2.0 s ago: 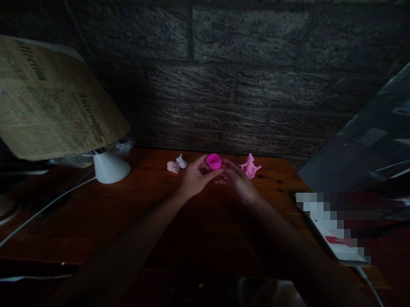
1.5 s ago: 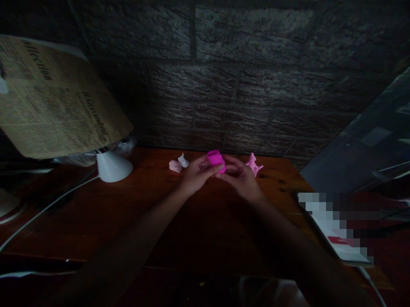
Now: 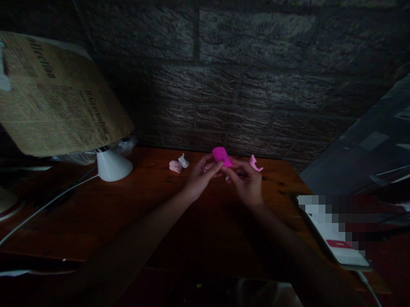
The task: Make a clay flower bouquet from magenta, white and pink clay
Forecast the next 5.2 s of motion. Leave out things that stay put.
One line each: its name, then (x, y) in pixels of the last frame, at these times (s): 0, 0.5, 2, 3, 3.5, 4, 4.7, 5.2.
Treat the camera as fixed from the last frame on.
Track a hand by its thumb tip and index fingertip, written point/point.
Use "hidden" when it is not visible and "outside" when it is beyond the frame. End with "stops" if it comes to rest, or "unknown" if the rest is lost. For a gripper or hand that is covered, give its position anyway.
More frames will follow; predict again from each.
magenta clay rose: (222, 157) (220, 157) (221, 160) (221, 166) (219, 171) (220, 175) (220, 181) (225, 172)
left hand: (222, 162)/(220, 153) (219, 163)/(215, 152) (218, 166)/(222, 162) (219, 160)/(219, 165) (221, 168)/(223, 167) (222, 168)/(221, 173) (223, 179)/(227, 179) (224, 175)/(228, 166)
right hand: (223, 169)/(225, 161) (223, 169)/(225, 153) (216, 172)/(218, 164) (220, 173)/(220, 160) (217, 181)/(216, 164) (215, 180)/(214, 167) (215, 186)/(215, 163) (218, 181)/(220, 160)

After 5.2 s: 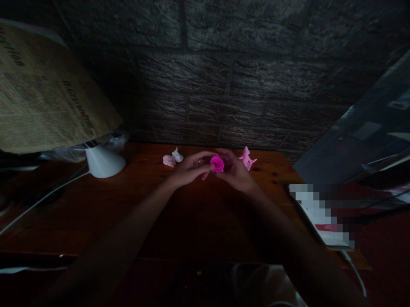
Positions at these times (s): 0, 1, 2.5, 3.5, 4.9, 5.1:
magenta clay rose: (217, 164) (215, 159) (217, 158) (223, 160) (208, 173) (204, 178)
white clay piece: (177, 155) (177, 155) (177, 155) (182, 155) (198, 146) (205, 151)
left hand: (216, 167)/(220, 158) (217, 160)/(212, 170) (225, 164)/(218, 175) (185, 158)/(181, 148) (204, 149)/(199, 141) (210, 153)/(209, 149)
right hand: (211, 174)/(212, 153) (214, 164)/(217, 155) (217, 163)/(218, 158) (214, 165)/(217, 160) (206, 179)/(209, 178) (214, 158)/(212, 164)

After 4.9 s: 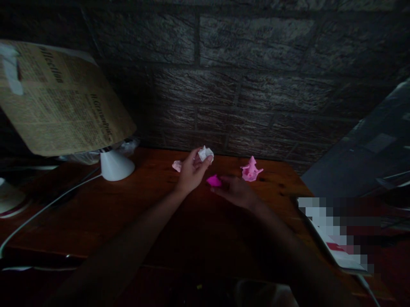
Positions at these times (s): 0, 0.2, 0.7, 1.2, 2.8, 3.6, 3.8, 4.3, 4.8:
white clay piece: (206, 154) (213, 159) (207, 158) (208, 176) hidden (230, 179) (225, 177) (217, 170) (219, 173)
left hand: (211, 157)/(207, 149) (218, 161)/(216, 157) (214, 158)/(208, 154) (216, 155)/(218, 167) (233, 181)/(227, 153) (235, 183)/(234, 166) (228, 174)/(232, 169) (223, 162)/(230, 165) (222, 162)/(231, 162)
right hand: (212, 187)/(215, 186) (221, 167)/(219, 172) (228, 180)/(226, 182) (212, 175)/(211, 173) unknown

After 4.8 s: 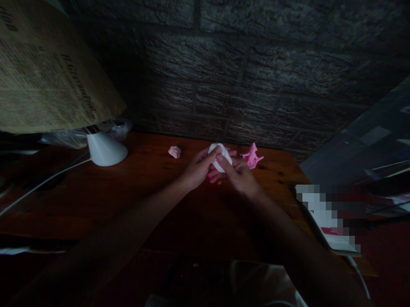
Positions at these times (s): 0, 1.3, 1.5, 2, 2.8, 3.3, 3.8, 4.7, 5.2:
white clay piece: (220, 157) (221, 155) (221, 156) (222, 152) (224, 156) (219, 152) (220, 155) (222, 166) (222, 168)
left hand: (223, 146)/(232, 148) (227, 155)/(226, 152) (226, 154)/(226, 152) (226, 153)/(225, 151) (226, 156)/(226, 158) (218, 153)/(219, 142) (222, 156)/(220, 151) (226, 164)/(223, 152) (223, 162)/(224, 160)
right hand: (217, 156)/(206, 169) (222, 153)/(214, 149) (222, 153)/(217, 146) (224, 153)/(219, 149) (223, 152)/(219, 155) (218, 156)/(220, 146) (219, 160)/(218, 147) (218, 165)/(224, 172) (217, 166)/(222, 174)

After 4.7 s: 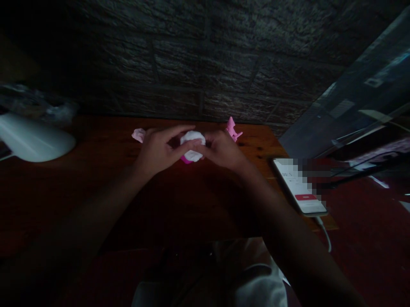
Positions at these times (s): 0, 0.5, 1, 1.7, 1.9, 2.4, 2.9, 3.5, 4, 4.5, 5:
white clay piece: (193, 145) (193, 147) (191, 148) (195, 135) (198, 136) (195, 133) (197, 126) (194, 129) (196, 135) (196, 136) (200, 133)
left hand: (196, 142)/(193, 128) (193, 140)/(195, 138) (193, 139)/(199, 133) (200, 136)/(203, 143) (201, 138)/(201, 146) (194, 132)/(198, 137) (202, 129)/(207, 145) (201, 133)/(196, 149) (197, 134)/(201, 157) (199, 136)/(202, 154) (199, 130)/(198, 151)
right hand: (187, 144)/(198, 153) (185, 145)/(196, 155) (184, 147)/(193, 157) (188, 134)/(190, 137) (188, 134)/(191, 138) (193, 131)/(196, 136) (199, 122)/(200, 124) (189, 131)/(195, 137) (192, 133)/(199, 155) (194, 139)/(200, 154) (195, 129)/(200, 154)

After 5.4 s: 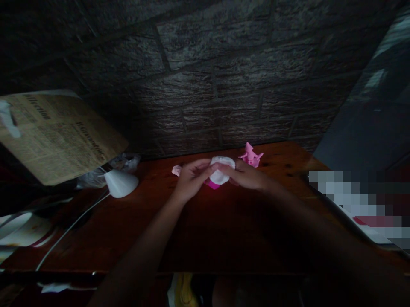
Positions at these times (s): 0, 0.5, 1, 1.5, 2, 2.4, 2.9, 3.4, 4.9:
white clay piece: (222, 170) (217, 169) (216, 173) (216, 173) (214, 177) (213, 177) (213, 182) (213, 176) (212, 175)
left hand: (218, 166)/(217, 165) (215, 164)/(216, 164) (215, 166)/(214, 170) (214, 165)/(215, 159) (212, 163)/(214, 158) (214, 163)/(216, 157) (217, 165)/(221, 164) (212, 160)/(217, 166) (208, 163)/(209, 160)
right hand: (215, 167)/(223, 180) (215, 166)/(223, 181) (214, 170)/(220, 185) (215, 171)/(227, 187) (213, 175)/(222, 189) (212, 176)/(220, 189) (213, 179)/(218, 191) (214, 174)/(220, 188) (210, 174)/(219, 185)

